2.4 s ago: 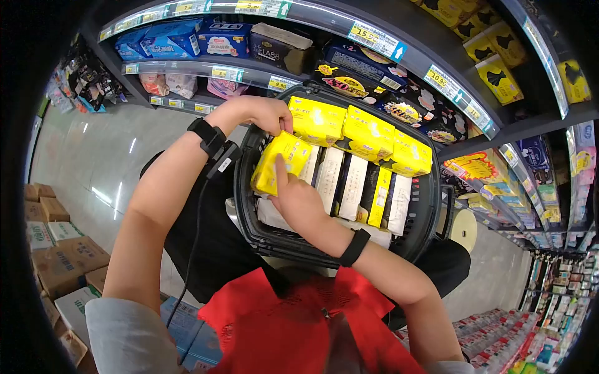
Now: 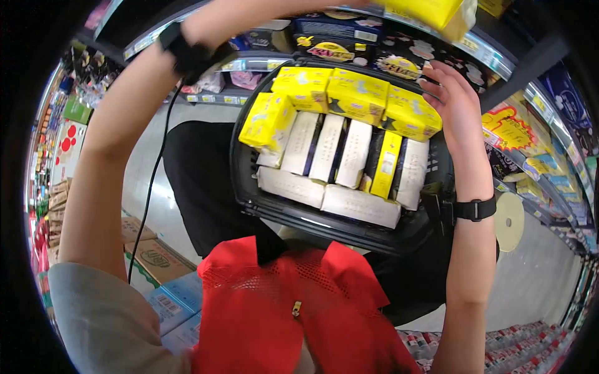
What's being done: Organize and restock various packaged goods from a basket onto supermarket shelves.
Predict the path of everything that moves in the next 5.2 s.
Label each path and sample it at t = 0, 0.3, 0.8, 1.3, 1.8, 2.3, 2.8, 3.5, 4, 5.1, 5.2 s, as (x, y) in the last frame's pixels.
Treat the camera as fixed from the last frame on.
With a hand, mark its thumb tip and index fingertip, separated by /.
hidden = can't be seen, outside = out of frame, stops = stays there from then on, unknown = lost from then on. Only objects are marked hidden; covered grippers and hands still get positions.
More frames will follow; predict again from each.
yellow sanitary pad pack: hidden (284, 180) (268, 175) (270, 176) (266, 186) (282, 173) stops
yellow sanitary pad pack: hidden hidden hidden hidden hidden hidden outside outside outside (430, 147) (433, 145)

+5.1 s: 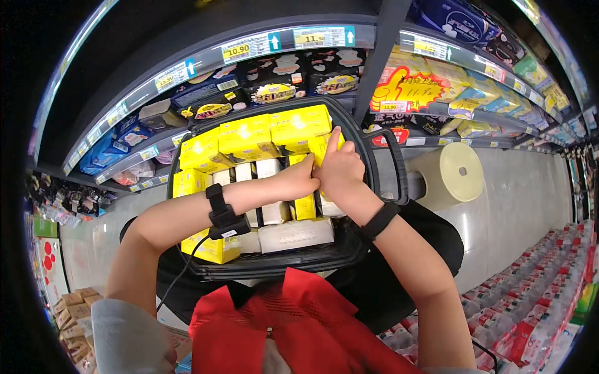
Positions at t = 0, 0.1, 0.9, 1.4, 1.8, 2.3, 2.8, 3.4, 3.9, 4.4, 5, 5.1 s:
yellow sanitary pad pack: (326, 154) (328, 151) (336, 167) stops
yellow sanitary pad pack: outside outside outside outside (325, 48) (313, 223) (324, 222) (330, 221) (333, 219) (324, 223) stops
left hand: (318, 179)/(315, 164) (318, 178)/(316, 156) outside outside outside (298, 244)/(297, 196) (320, 242)/(312, 203) (330, 232)/(318, 202) (333, 226)/(316, 200) (303, 209)/(301, 193) (201, 130)/(217, 133) (199, 130)/(215, 134)
right hand: (316, 171)/(342, 129) (321, 161)/(339, 125) (313, 181)/(330, 135) (328, 146)/(350, 106) (342, 139)/(363, 104) (335, 133)/(357, 101) (339, 135)/(360, 102) (327, 145)/(346, 114) (313, 130)/(329, 93) (304, 153)/(317, 107) (206, 27)/outside (196, 3)/outside

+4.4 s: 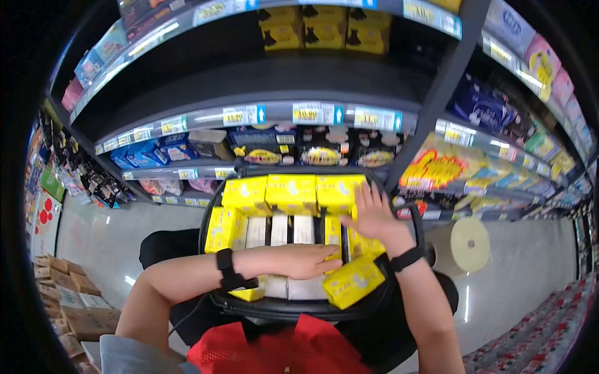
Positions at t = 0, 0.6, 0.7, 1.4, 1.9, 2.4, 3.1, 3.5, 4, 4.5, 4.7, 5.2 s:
yellow sanitary pad pack: (354, 281) (354, 281) (354, 281) (354, 281) (354, 281) (354, 281) (354, 281) (354, 281) (354, 281) (340, 285) (347, 285) (342, 288)
yellow sanitary pad pack: (279, 16) (279, 16) (279, 16) (272, 16) (258, 98) (267, 275) (276, 286) (277, 289) (280, 289) (284, 288) (289, 290) (289, 290)
left hand: (338, 263)/(334, 250) (261, 175)/(272, 181) (258, 174)/(270, 181) (244, 167)/(257, 175) (238, 189)/(244, 195) (241, 278)/(261, 271) (237, 268)/(254, 267) (240, 271)/(255, 270) (240, 278)/(253, 271) (253, 284)/(277, 265) (258, 297)/(281, 270) (258, 301)/(281, 271)
right hand: (341, 215)/(358, 178) (289, 84)/(286, 44) (276, 52)/(270, 24) (275, 21)/(275, 4) (265, 109)/(232, 76) (283, 295)/(272, 253) (298, 295)/(286, 269) (291, 290)/(282, 268) (284, 304)/(270, 266) (329, 288)/(319, 258) (346, 296)/(326, 267) (336, 299)/(318, 267)

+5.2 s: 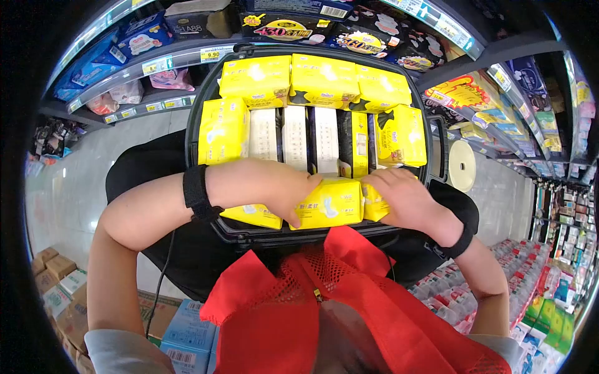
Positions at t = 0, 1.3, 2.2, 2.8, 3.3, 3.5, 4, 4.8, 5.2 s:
yellow sanitary pad pack: (251, 213) (251, 213) (251, 213) (251, 213) (255, 205) (264, 205) (314, 200) (309, 212) (310, 215)
yellow sanitary pad pack: (382, 197) (423, 199) (398, 203) (405, 205) (417, 207) stops
yellow sanitary pad pack: (327, 203) (348, 173) (340, 193) (346, 195) (349, 193) (350, 193) (354, 194) (355, 196) (354, 199)
left hand: (294, 225)/(312, 178) (341, 206)/(370, 153) (356, 207)/(360, 176) (356, 214)/(356, 180) (288, 222)/(302, 179) (267, 228)/(288, 191) (295, 225)/(321, 173) (293, 233)/(319, 185) (299, 233)/(309, 179)
right hand: (383, 211)/(368, 173) (422, 205)/(438, 176) (399, 217)/(398, 175) (382, 224)/(386, 165) (376, 220)/(379, 181) (377, 221)/(379, 181) (379, 221)/(380, 181) (373, 225)/(363, 177) (349, 237)/(338, 186)

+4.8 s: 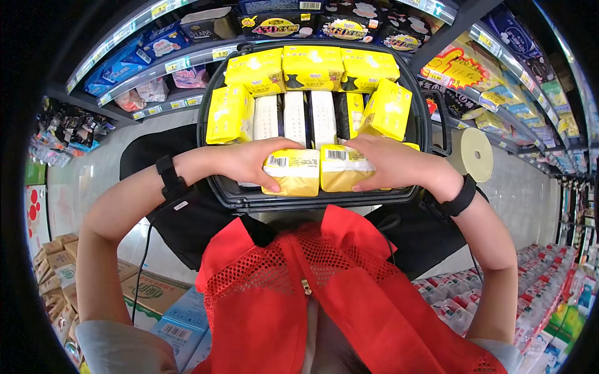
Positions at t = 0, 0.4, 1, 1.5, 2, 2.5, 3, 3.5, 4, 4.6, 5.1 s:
yellow sanitary pad pack: (230, 114) (230, 114) (230, 123) (239, 159) (240, 163) (241, 160) (244, 177) (234, 164) stops
yellow sanitary pad pack: (386, 110) (386, 110) (386, 110) (386, 110) (386, 110) (386, 110) (386, 110) (386, 110) (386, 110) (375, 114) (399, 115)
left hand: (275, 190)/(302, 148) (282, 192)/(295, 144) (244, 101)/(219, 80) (236, 145)/(224, 114) (239, 154)/(233, 116) (220, 173)/(233, 135) (238, 198)/(241, 153) (271, 197)/(294, 141) (332, 195)/(357, 134) (360, 200)/(386, 184) (413, 118)/(397, 111)
right hand: (356, 186)/(345, 140) (333, 199)/(317, 145) (323, 195)/(311, 149) (323, 195)/(313, 150) (323, 195)/(315, 149) (324, 195)/(315, 149) (324, 195)/(315, 148) (334, 205)/(327, 143) (373, 150)/(361, 114) (397, 116)/(384, 92) (415, 134)/(428, 114)

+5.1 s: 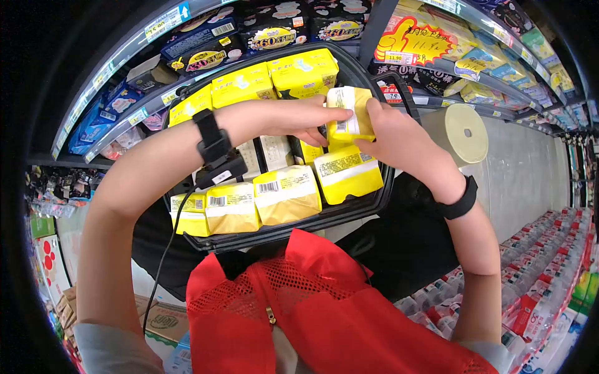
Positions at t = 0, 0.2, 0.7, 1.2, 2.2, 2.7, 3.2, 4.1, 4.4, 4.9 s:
yellow sanitary pad pack: (303, 74) (303, 74) (310, 75) (330, 85) (330, 78) (328, 80) (332, 81) (335, 87) stops
yellow sanitary pad pack: (242, 88) (242, 88) (242, 88) (242, 88) (242, 88) (265, 76) (301, 55) (294, 66) (309, 64) (316, 63)
left hand: (351, 120)/(341, 113) (366, 123)/(340, 102) (288, 91)/(301, 48) (314, 77)/(345, 74) (293, 74)/(331, 49) (247, 84)/(253, 43) (309, 49)/(313, 15) (297, 71)/(306, 33) (311, 68)/(320, 37) (300, 86)/(331, 42)
right hand: (362, 138)/(375, 108) (367, 126)/(371, 99) (359, 126)/(353, 102) (362, 128)/(352, 101) (340, 101)/(338, 73) (339, 102)/(344, 82) (343, 107)/(346, 88) (347, 115)/(350, 99) (346, 120)/(341, 91) (343, 112)/(343, 77)

